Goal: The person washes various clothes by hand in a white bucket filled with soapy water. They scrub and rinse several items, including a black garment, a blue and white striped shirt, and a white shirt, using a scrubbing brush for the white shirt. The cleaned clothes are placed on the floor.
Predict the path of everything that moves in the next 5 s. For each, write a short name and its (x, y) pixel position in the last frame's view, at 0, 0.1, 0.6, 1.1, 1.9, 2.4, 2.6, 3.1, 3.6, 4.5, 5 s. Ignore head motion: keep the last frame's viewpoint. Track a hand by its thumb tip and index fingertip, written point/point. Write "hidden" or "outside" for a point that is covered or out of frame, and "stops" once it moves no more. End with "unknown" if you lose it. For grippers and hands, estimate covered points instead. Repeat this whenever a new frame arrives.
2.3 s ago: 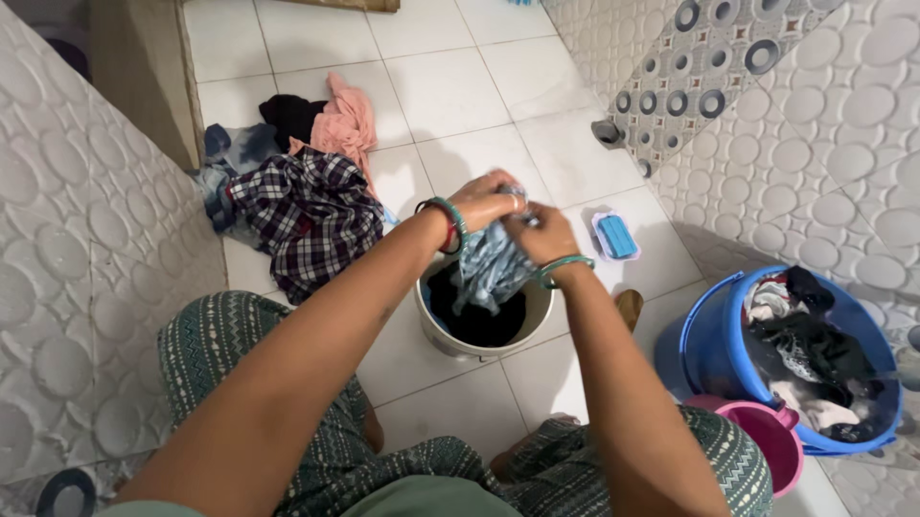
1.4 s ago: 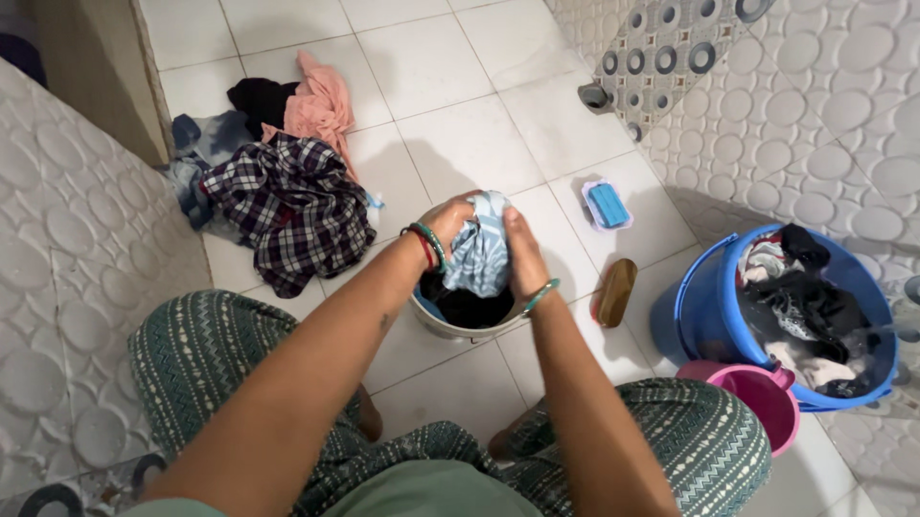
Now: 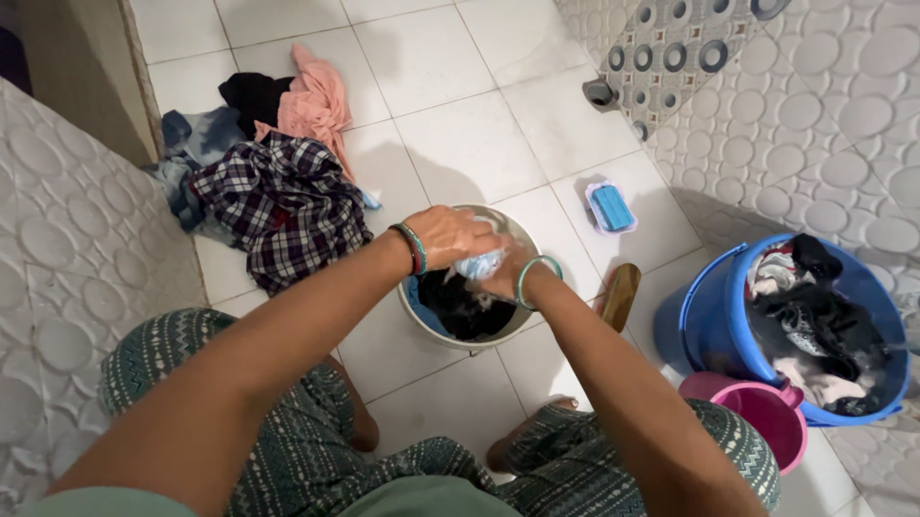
light blue and white striped cloth: (480, 261) (478, 255) (483, 236) (483, 232) (447, 170) stops
large black garment: (467, 304) (467, 304) (467, 304) (467, 304) (483, 267) (468, 270) (472, 270) (477, 270) (455, 269) (472, 274) (486, 273)
left hand: (473, 244)/(506, 240) (463, 246)/(487, 233) (487, 260)/(480, 251) (495, 257)/(479, 258) (415, 256)/(443, 248) (414, 257)/(435, 246) (414, 253)/(434, 247) (419, 253)/(435, 250) (423, 251)/(435, 249) (466, 216)/(470, 204) (471, 247)/(479, 179)
right hand: (467, 287)/(480, 257) (483, 273)/(495, 252) (489, 222)/(490, 216) (488, 214)/(482, 201) (450, 297)/(446, 291) (474, 284)/(475, 264) (476, 293)/(478, 280) (483, 300)/(486, 290) (486, 273)/(476, 266) (521, 260)/(528, 246) (523, 248)/(515, 229)

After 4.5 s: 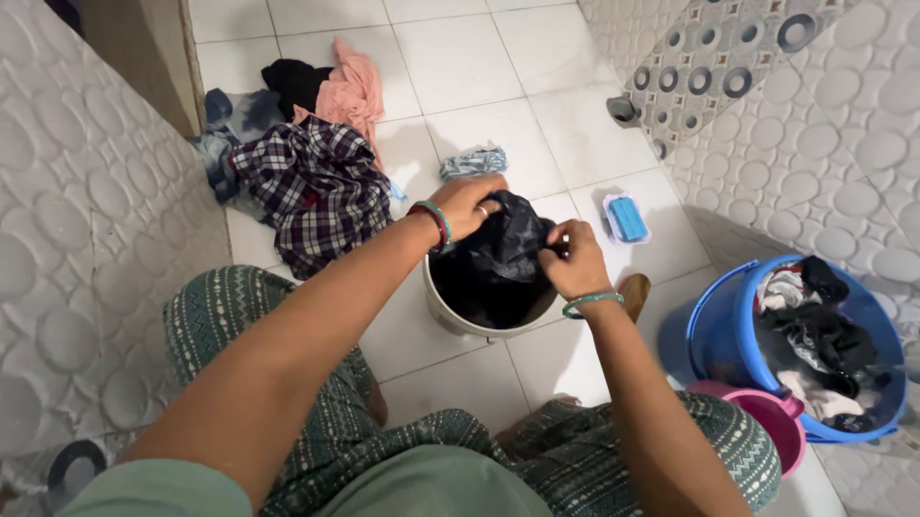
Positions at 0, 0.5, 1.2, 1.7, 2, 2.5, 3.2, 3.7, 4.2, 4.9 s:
large black garment: (506, 251) (519, 246) (509, 255) (509, 267) (517, 265) (513, 246) (560, 190) (530, 197) (520, 198) (493, 128)
left hand: (497, 205)/(501, 194) (501, 232)/(511, 171) (484, 223)/(486, 221) (486, 278)/(486, 249) (472, 271)/(465, 261) (487, 170)/(484, 167) (582, 211)/(553, 123) (545, 229)/(523, 152) (532, 200)/(533, 187) (542, 189)/(533, 173)
right hand: (544, 250)/(552, 237) (548, 239)/(543, 219) (544, 226)/(540, 221) (555, 263)/(542, 250) (566, 285)/(565, 256) (602, 239)/(612, 223) (560, 188)/(578, 161) (557, 176)/(552, 163) (481, 266)/(495, 216) (513, 225)/(541, 184)

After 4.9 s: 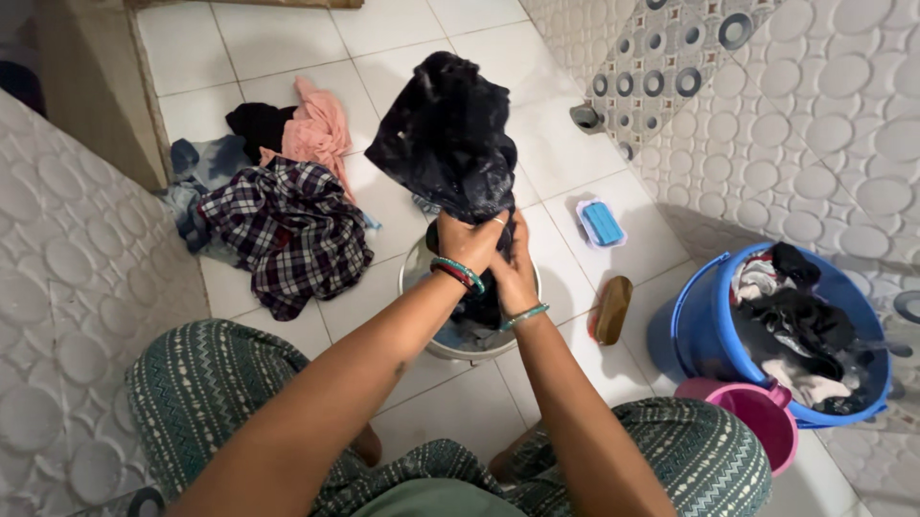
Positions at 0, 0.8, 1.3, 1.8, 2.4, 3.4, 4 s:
large black garment: (453, 151) (453, 204) (464, 212) (494, 218) (468, 294) (468, 308) (493, 251)
left hand: (506, 206)/(496, 192) (499, 239)/(485, 227) (502, 250)/(488, 238) (499, 278)/(439, 192) (476, 205)/(418, 175) (510, 205)/(488, 189) (502, 173)/(449, 153)
right hand: (482, 245)/(506, 201) (514, 238)/(498, 245) (501, 254)/(499, 269) (506, 217)/(511, 190) (503, 258)/(480, 254) (462, 251)/(471, 241) (477, 229)/(496, 220)

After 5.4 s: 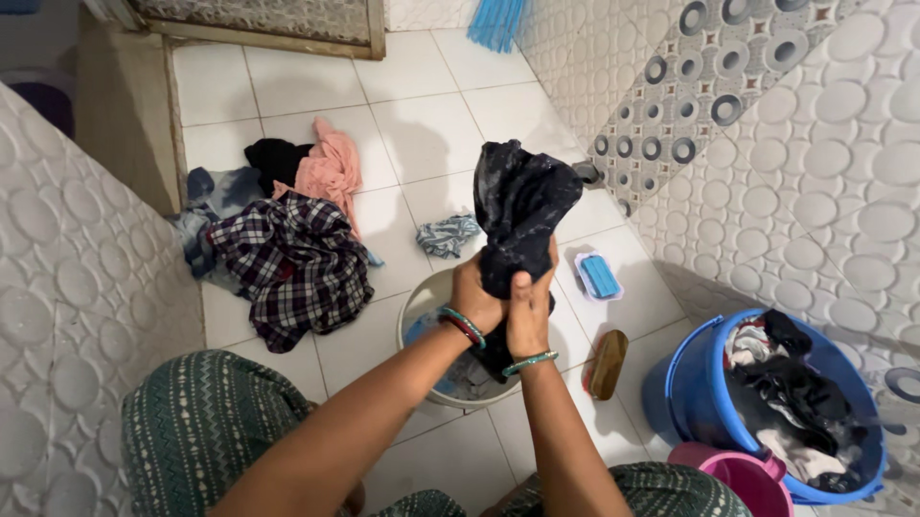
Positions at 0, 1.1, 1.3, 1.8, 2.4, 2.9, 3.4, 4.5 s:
large black garment: (520, 223) (497, 226) (500, 226) (495, 209) (419, 207) stops
purple and white plaid shirt: (295, 266) (295, 266) (295, 266) (295, 266) (295, 266) (293, 250) (334, 329) (326, 345)
blue shirt with white striped collar: (427, 337) (427, 337) (427, 337) (427, 337) (427, 337) (427, 337) (427, 337) (454, 335)
left hand: (525, 279)/(510, 255) (520, 292)/(500, 273) (519, 292)/(500, 272) (514, 275)/(472, 242) (399, 222)/(390, 208) (327, 256)/(331, 236) (364, 269)/(354, 278) (464, 342)/(463, 340)
right hand: (525, 278)/(548, 234) (527, 280)/(502, 268) (526, 282)/(503, 268) (523, 273)/(490, 260) (397, 264)/(402, 239) (369, 268)/(374, 255) (337, 314)/(341, 307) (469, 365)/(476, 361)

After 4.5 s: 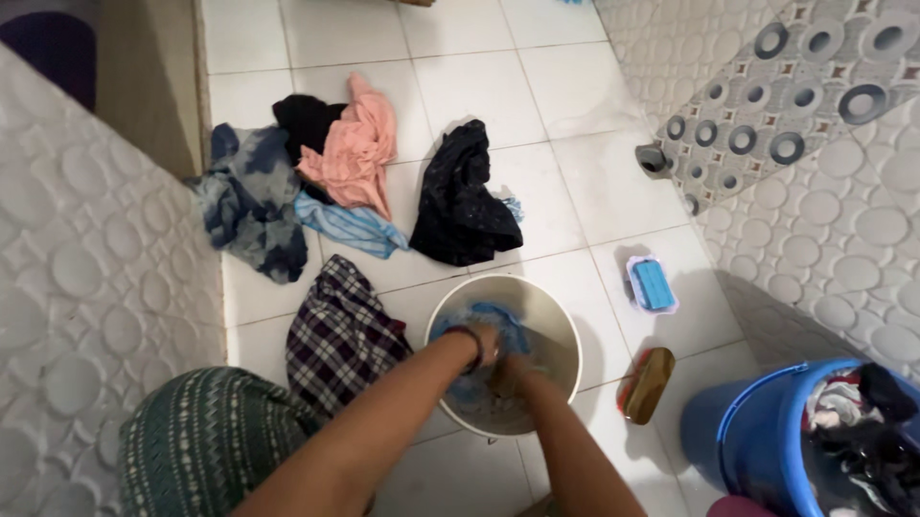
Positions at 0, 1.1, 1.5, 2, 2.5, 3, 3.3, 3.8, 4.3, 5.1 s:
blue shirt with white striped collar: (483, 345) (484, 355) (484, 344) (480, 350) (495, 370) (508, 380) (517, 389) (507, 389) (510, 434) (493, 403)
left hand: (493, 353)/(491, 349) (477, 351)/(482, 343) (481, 346)/(482, 340) (479, 351)/(483, 345) (489, 356)/(488, 319) (516, 288)/(522, 289) (545, 259)/(555, 254) (515, 241)/(530, 234) (560, 288)/(549, 299) (508, 323)/(497, 317)
right hand: (495, 378)/(503, 372) (525, 348)/(529, 345) (495, 387)/(492, 377) (496, 376)/(498, 365) (525, 294)/(523, 287) (594, 283)/(580, 293) (563, 325)/(577, 290) (603, 293)/(587, 293) (575, 301)/(560, 310) (517, 341)/(519, 343)

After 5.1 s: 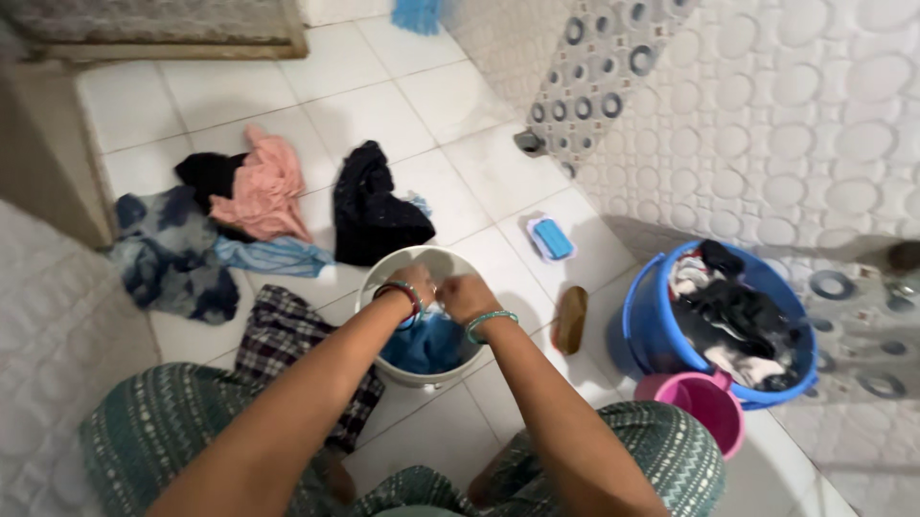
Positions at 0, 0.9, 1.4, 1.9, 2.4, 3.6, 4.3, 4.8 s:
blue shirt with white striped collar: (427, 339) hidden hidden hidden (445, 337) (414, 324) (404, 342) (418, 330)
metal tap handle: (904, 293) outside outside outside outside hidden hidden hidden
left hand: (436, 286)/(427, 285) (856, 316)/(910, 300) (823, 315)/(874, 293) (751, 268)/(795, 245) (529, 249)/(551, 252) (397, 239)/(404, 236) (425, 230)/(433, 250) (431, 262)/(445, 273)
right hand: (439, 290)/(444, 294) (861, 319)/outside (878, 303)/(910, 295) (829, 258)/(885, 263) (570, 235)/(572, 229) (445, 275)/(442, 291) (402, 280)/(412, 287) (438, 241)/(438, 262)

